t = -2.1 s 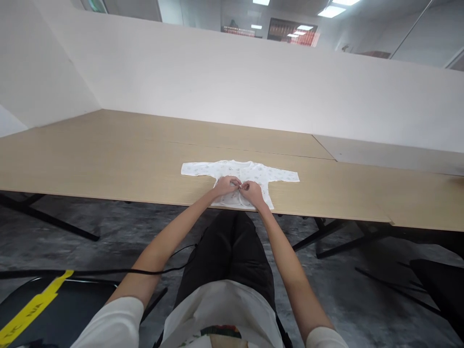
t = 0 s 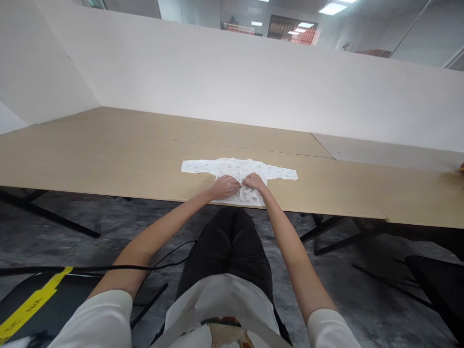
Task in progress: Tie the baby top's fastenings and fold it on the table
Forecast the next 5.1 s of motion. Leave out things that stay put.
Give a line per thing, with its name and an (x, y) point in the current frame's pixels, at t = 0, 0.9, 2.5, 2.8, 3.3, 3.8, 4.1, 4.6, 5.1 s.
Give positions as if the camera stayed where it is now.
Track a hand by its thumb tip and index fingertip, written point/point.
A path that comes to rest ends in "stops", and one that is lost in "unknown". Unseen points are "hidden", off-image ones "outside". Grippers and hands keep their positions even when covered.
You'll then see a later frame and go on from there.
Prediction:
left hand: (238, 190)/(242, 190) (207, 164)/(206, 160) (188, 180)/(184, 179) (194, 165)/(191, 159) (224, 159)/(223, 151) (237, 189)/(239, 187) (223, 195)/(226, 194) (219, 177)/(222, 176) (222, 163)/(224, 162)
right hand: (245, 185)/(246, 187) (274, 166)/(274, 164) (304, 182)/(304, 180) (285, 167)/(281, 164) (234, 191)/(232, 189) (273, 197)/(266, 193) (274, 198)/(269, 195) (280, 181)/(275, 179) (269, 170)/(268, 172)

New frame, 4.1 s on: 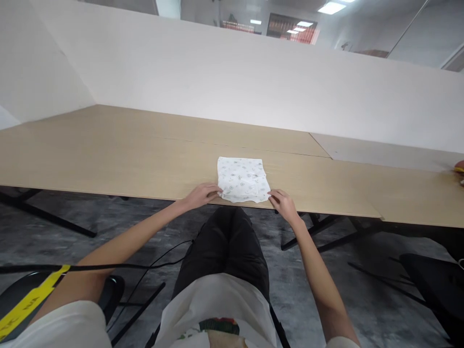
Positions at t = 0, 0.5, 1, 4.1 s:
left hand: (220, 195)/(223, 193) (215, 176)/(219, 176) (220, 162)/(222, 161) unknown
right hand: (271, 197)/(266, 195) (277, 180)/(272, 179) (266, 169)/(266, 172) unknown

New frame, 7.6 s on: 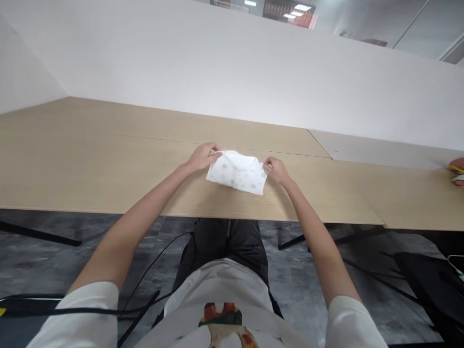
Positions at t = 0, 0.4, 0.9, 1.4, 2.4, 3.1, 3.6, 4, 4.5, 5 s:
white patterned baby top: (236, 172) (242, 124) (237, 181) stops
left hand: (221, 153)/(219, 153) (197, 51)/(206, 60) (218, 154)/(213, 151) (186, 162)/(183, 162) (238, 165)/(239, 166) (239, 171)/(239, 172) (239, 174)/(238, 175) (239, 174)/(238, 176) stops
right hand: (266, 165)/(264, 166) (320, 99)/(306, 102) (263, 156)/(264, 158) (282, 169)/(283, 165) (244, 166)/(241, 163) (247, 161)/(249, 158) (242, 175)/(240, 167) stops

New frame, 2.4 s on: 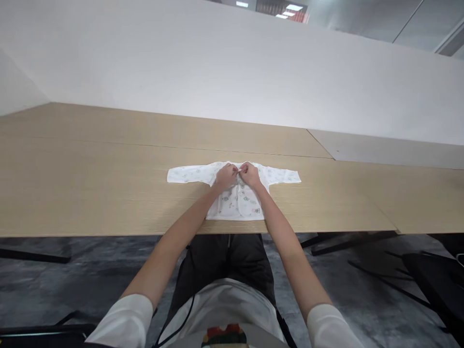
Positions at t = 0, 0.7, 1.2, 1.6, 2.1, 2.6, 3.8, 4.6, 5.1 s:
left hand: (236, 171)/(238, 172) (238, 178)/(238, 179) (238, 181)/(237, 182) (238, 182)/(237, 183) (236, 183)/(241, 180) (236, 185)/(239, 181) (238, 193)/(235, 194) (245, 188)/(245, 190) (232, 173)/(234, 172)
right hand: (243, 172)/(240, 169) (246, 167)/(248, 163) (241, 182)/(239, 173) (244, 183)/(239, 176) (242, 180)/(242, 173) (243, 183)/(243, 175) (241, 196)/(244, 196) (243, 167)/(245, 174) (238, 172)/(239, 173)

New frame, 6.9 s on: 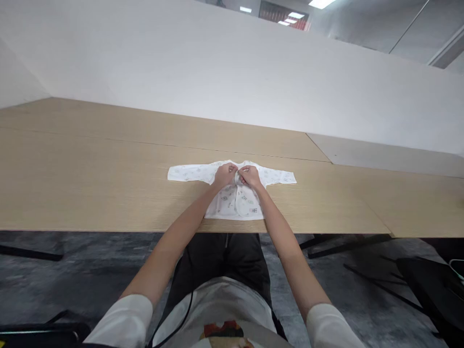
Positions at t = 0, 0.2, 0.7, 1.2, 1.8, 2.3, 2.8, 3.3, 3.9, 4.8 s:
left hand: (237, 169)/(237, 169) (235, 169)/(237, 170) (233, 178)/(234, 180) (239, 181)/(240, 183) (239, 181)/(240, 182) (239, 178)/(239, 178) (238, 175)/(239, 179) (237, 179)/(239, 178) (235, 180)/(238, 177) (239, 189)/(239, 189)
right hand: (239, 172)/(240, 172) (239, 172)/(242, 174) (240, 173)/(237, 177) (239, 177)/(240, 176) (244, 180)/(241, 174) (243, 177)/(242, 170) (238, 179)/(239, 173) (243, 181)/(244, 174) (243, 179)/(245, 177) (242, 194)/(246, 196)

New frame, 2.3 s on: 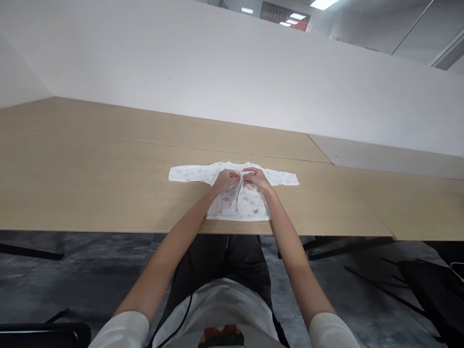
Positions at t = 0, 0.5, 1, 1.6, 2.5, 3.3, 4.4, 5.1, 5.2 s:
left hand: (240, 179)/(241, 179) (239, 176)/(240, 180) (239, 179)/(240, 179) (236, 181)/(239, 178) (240, 190)/(241, 190) (239, 194)/(242, 194) (241, 194)/(241, 189) (235, 188)/(233, 181) (223, 170)/(221, 168)
right hand: (244, 178)/(243, 171) (239, 180)/(240, 174) (244, 182)/(246, 175) (244, 180)/(246, 178) (243, 195)/(248, 198) (244, 194)/(247, 196) (244, 196)/(248, 198) (245, 182)/(249, 183) (260, 167)/(260, 168)

